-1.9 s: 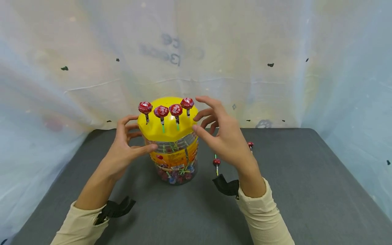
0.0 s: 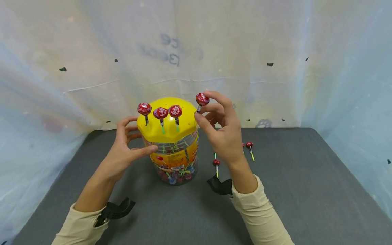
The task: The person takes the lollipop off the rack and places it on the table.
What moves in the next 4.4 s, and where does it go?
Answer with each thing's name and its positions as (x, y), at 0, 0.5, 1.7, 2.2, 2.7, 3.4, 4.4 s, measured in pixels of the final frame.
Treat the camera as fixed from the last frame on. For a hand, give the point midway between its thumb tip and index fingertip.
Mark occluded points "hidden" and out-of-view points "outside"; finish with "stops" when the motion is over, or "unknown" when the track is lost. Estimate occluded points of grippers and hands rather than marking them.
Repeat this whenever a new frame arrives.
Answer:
red lollipop with yellow stick: (202, 102) (210, 108) (204, 131) (223, 148) (224, 150) (225, 155) (225, 166)
right hand: (199, 106) (206, 111) (203, 132) (219, 151) (220, 151) (222, 156) (224, 167)

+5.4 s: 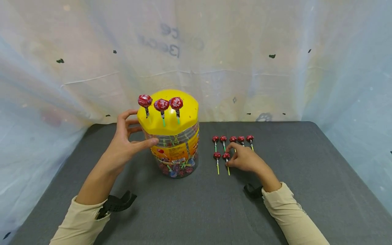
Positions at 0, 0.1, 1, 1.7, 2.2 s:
right hand: (224, 159) (224, 159) (225, 154) (213, 146) (192, 123)

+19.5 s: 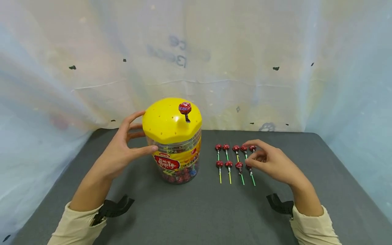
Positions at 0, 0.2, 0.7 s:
right hand: (241, 155) (231, 149) (197, 126)

